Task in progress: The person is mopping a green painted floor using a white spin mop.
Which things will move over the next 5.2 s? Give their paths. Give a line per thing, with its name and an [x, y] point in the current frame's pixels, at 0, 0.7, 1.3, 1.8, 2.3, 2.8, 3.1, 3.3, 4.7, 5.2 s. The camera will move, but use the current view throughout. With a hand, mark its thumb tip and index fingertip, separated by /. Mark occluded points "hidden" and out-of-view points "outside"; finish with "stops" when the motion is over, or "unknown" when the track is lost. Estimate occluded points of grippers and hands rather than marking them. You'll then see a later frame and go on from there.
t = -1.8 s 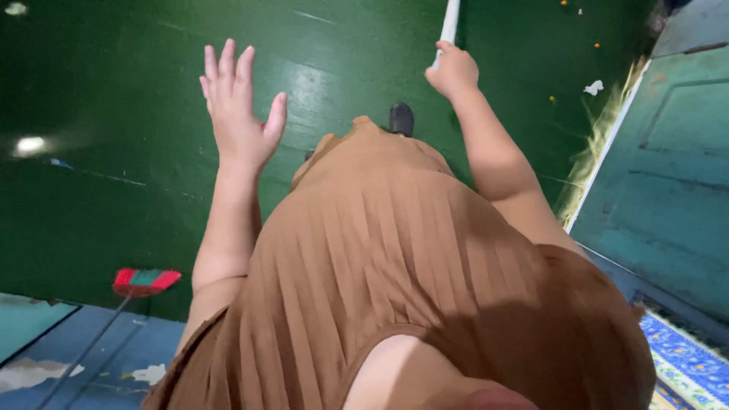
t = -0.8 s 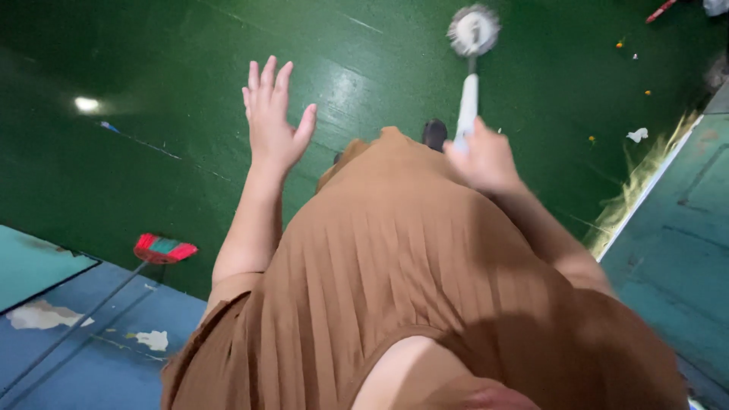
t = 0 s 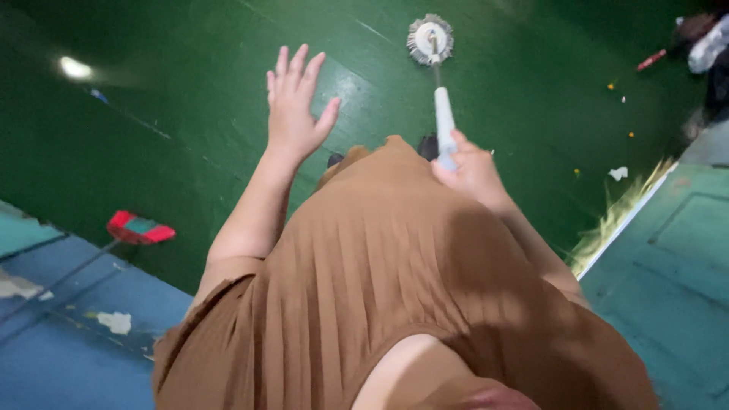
white spin mop: [441, 93] [477, 109] [516, 80] [475, 61] [461, 110] [412, 95] [405, 74] [408, 47] outside [398, 32]
left hand: [337, 100]/[323, 55] [370, 120]/[355, 78] [386, 133]/[368, 93] [391, 132]/[374, 94] [367, 144]/[349, 106] [287, 181]/[258, 147] [278, 184]/[249, 152] [279, 183]/[250, 148] [309, 116]/[266, 85] [275, 120]/[232, 90]
right hand: [437, 167]/[446, 161] [470, 181]/[474, 181] [492, 152]/[507, 140] [464, 133]/[483, 131] [478, 184]/[493, 188] [423, 175]/[430, 153] [417, 147]/[423, 119] [412, 127]/[425, 112] [407, 10]/outside [423, 108]/[433, 85]

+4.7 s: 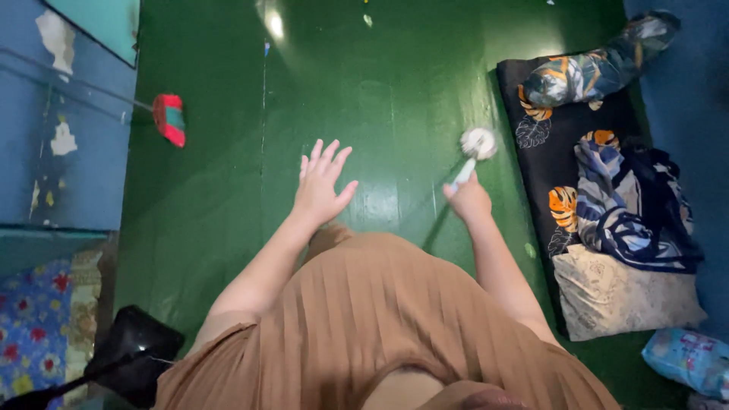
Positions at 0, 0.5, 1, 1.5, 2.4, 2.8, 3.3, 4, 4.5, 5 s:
white spin mop: [470, 164] [430, 192] [449, 147] [421, 138] [421, 127] [389, 139] [390, 139] [408, 137] [424, 121] [398, 153]
left hand: [355, 184]/[350, 150] [334, 169]/[330, 134] [350, 139]/[350, 101] [326, 130]/[324, 95] [339, 129]/[340, 90] [297, 127]/[293, 93] [292, 125]/[289, 94] [302, 123]/[299, 86] [330, 117]/[330, 83] [315, 127]/[314, 94]
right hand: [442, 187]/[472, 173] [410, 242]/[425, 236] [431, 202]/[443, 196] [396, 178]/[409, 174] [395, 181]/[408, 179] [370, 188]/[385, 190] [368, 182]/[382, 176] [385, 186]/[398, 182] [408, 158]/[407, 156] [391, 200]/[406, 212]

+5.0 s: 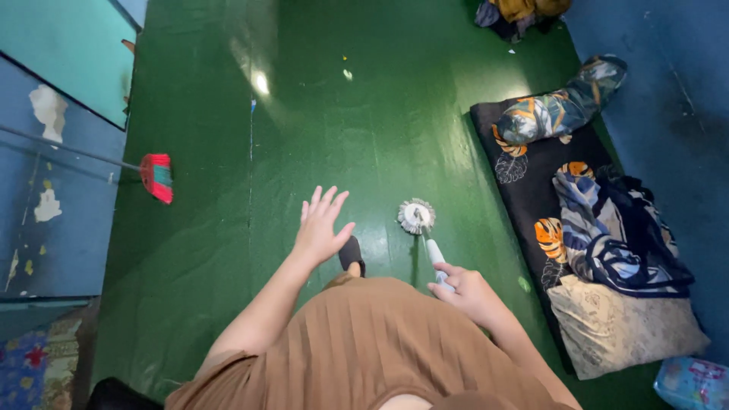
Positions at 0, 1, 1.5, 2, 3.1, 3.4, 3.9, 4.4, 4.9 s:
white spin mop: [431, 243] [391, 223] [388, 214] [391, 181] [371, 209] [345, 218] [331, 199] [326, 176] [306, 226]
left hand: [352, 226]/[348, 194] [340, 232]/[334, 201] [300, 253]/[288, 223] [318, 224]/[309, 193] [316, 244]/[308, 215] [340, 263]/[344, 223] [342, 247]/[339, 236] [331, 219]/[333, 213] [286, 262]/[291, 258]
right hand: [431, 290]/[446, 301] [397, 274]/[396, 255] [387, 271]/[397, 260] [389, 233]/[400, 231] [379, 270]/[389, 264] [342, 256]/[353, 249] [364, 246]/[367, 220] [373, 242]/[379, 208] [423, 240]/[436, 206]

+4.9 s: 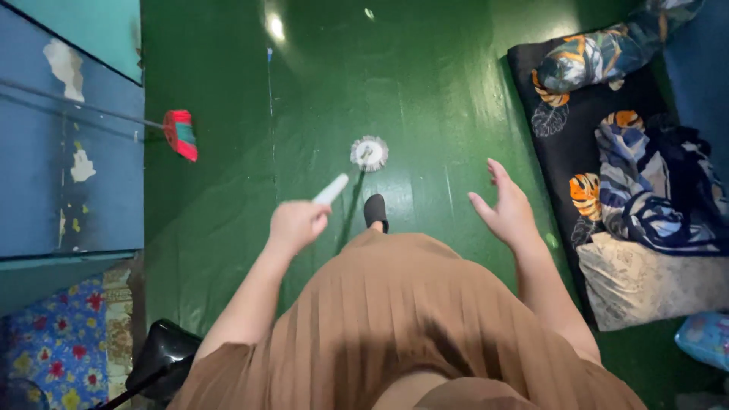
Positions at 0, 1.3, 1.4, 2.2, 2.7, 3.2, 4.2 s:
white spin mop: [343, 180] [395, 191] [397, 190] [388, 173] [377, 167] [345, 240] [440, 182]
left hand: [323, 217]/[327, 213] [407, 218]/[408, 218] [403, 210]/[406, 209] [391, 228]/[399, 223] [370, 220]/[380, 217] [305, 306]/[315, 290] [395, 188]/[383, 149]
right hand: [471, 198]/[489, 161] [471, 216]/[483, 180] [479, 221]/[491, 184] [481, 252]/[491, 217] [443, 240]/[447, 205] [415, 238]/[416, 198] [448, 243]/[450, 231]

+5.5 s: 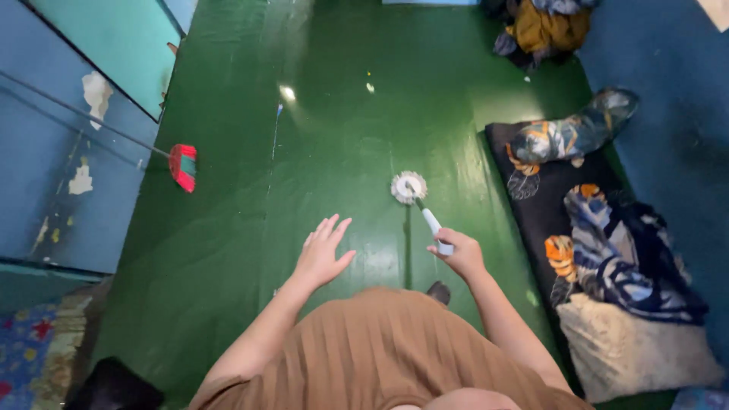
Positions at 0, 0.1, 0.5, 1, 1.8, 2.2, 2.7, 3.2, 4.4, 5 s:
white spin mop: [426, 213] [428, 238] [422, 280] [422, 192] [408, 243] [439, 192] [392, 281] [432, 232] [434, 263] [402, 320]
left hand: [352, 254]/[349, 221] [355, 263]/[354, 229] [360, 273]/[364, 240] [301, 280]/[289, 249] [334, 257]/[333, 224] [298, 265]/[288, 235] [327, 271]/[329, 241] [299, 278]/[296, 248] [312, 323]/[313, 291] [315, 335]/[317, 303]
right hand: [430, 248]/[435, 240] [432, 274]/[435, 266] [411, 321]/[424, 332] [417, 238]/[427, 235] [390, 282]/[402, 290] [438, 238]/[446, 232] [357, 324]/[378, 328] [417, 277]/[434, 266] [434, 327]/[445, 314] [386, 399]/[403, 400]

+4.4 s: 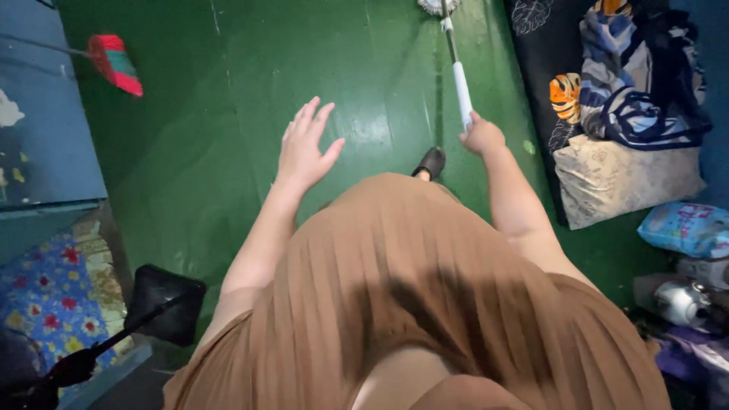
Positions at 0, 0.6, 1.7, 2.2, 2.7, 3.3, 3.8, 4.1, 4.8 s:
white spin mop: [458, 66] [436, 124] [457, 129] [438, 46] [431, 56] [407, 87] [397, 22] [406, 83] [360, 28]
left hand: [340, 142]/[332, 105] [345, 154]/[340, 119] [357, 155]/[352, 120] [351, 151]/[340, 116] [343, 149]/[330, 116] [335, 153]/[328, 118] [340, 147]/[323, 118] [330, 149]/[317, 118] [331, 151]/[315, 120]
right hand: [461, 138]/[471, 124] [428, 201]/[444, 201] [475, 204]/[496, 209] [450, 110]/[462, 101] [451, 117]/[467, 114] [433, 163]/[443, 153] [408, 73]/[423, 71] [450, 141]/[463, 140] [383, 75]/[396, 67]

